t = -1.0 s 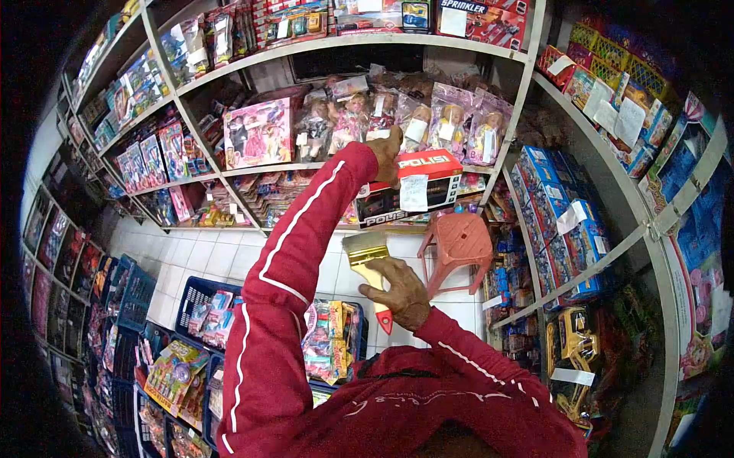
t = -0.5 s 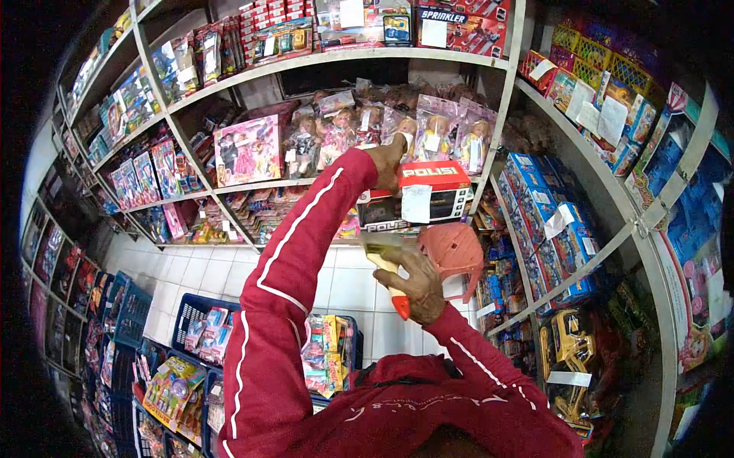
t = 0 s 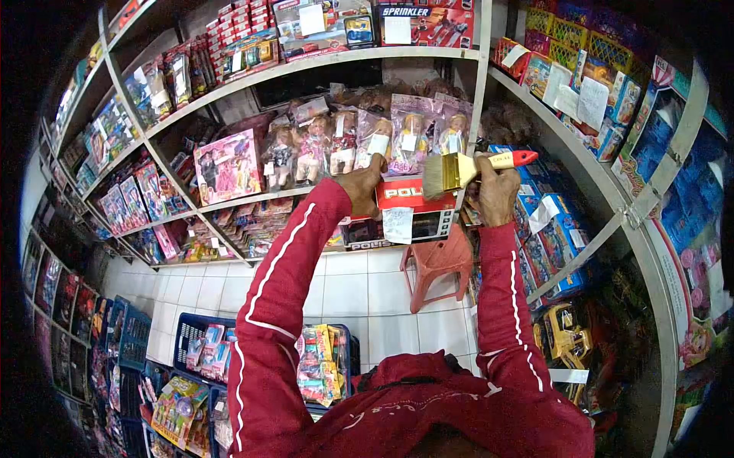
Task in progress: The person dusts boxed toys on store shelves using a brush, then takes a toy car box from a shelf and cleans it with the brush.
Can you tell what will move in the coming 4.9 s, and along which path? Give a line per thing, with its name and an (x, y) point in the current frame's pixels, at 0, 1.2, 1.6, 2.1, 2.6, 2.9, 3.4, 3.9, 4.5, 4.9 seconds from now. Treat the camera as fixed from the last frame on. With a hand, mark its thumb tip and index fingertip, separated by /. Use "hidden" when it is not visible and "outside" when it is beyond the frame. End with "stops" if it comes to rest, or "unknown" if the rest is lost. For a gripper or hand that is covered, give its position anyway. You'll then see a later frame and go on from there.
red and black POLISI toy car box: (400, 211) (408, 203) (392, 203) (366, 222) (382, 248) (385, 261) (406, 289) (444, 355) (448, 398) (420, 437)
paintbrush with red-tipped handle: (475, 167) (488, 159) (452, 239) (423, 276) (363, 326) (375, 354) (474, 355) (500, 400) outside outside
left hand: (380, 217)/(383, 169) (387, 213)/(386, 170) (373, 209)/(365, 167) (343, 225)/(340, 182) (360, 257)/(357, 200) (363, 264)/(361, 211) (381, 291)/(381, 237) (420, 367)/(416, 293) (418, 409)/(415, 360) (392, 445)/(384, 394)
right hand: (479, 158)/(478, 160) (493, 152)/(491, 153) (454, 251)/(449, 242) (428, 296)/(423, 280) (373, 343)/(358, 336) (380, 363)/(373, 357) (468, 364)/(469, 357) (492, 406)/(494, 409) outside outside

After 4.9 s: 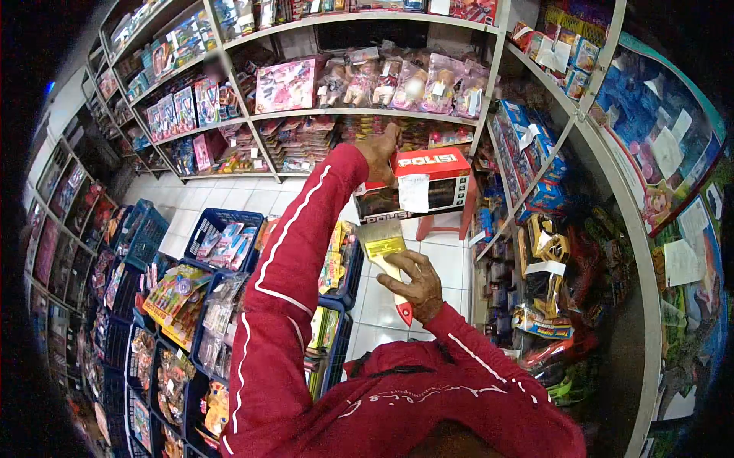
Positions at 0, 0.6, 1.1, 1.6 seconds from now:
red and black POLISI toy car box: (413, 184) (375, 235) (374, 261) (379, 294)
paintbrush with red-tipped handle: (390, 266) (388, 325) (420, 342) (452, 375)
left hand: (391, 185)/(396, 128) (351, 234)/(359, 174) (347, 258)/(360, 199) (352, 296)/(367, 241)
right hand: (393, 283)/(381, 277) (389, 339)/(376, 333) (416, 353)/(407, 347) (447, 381)/(449, 377)

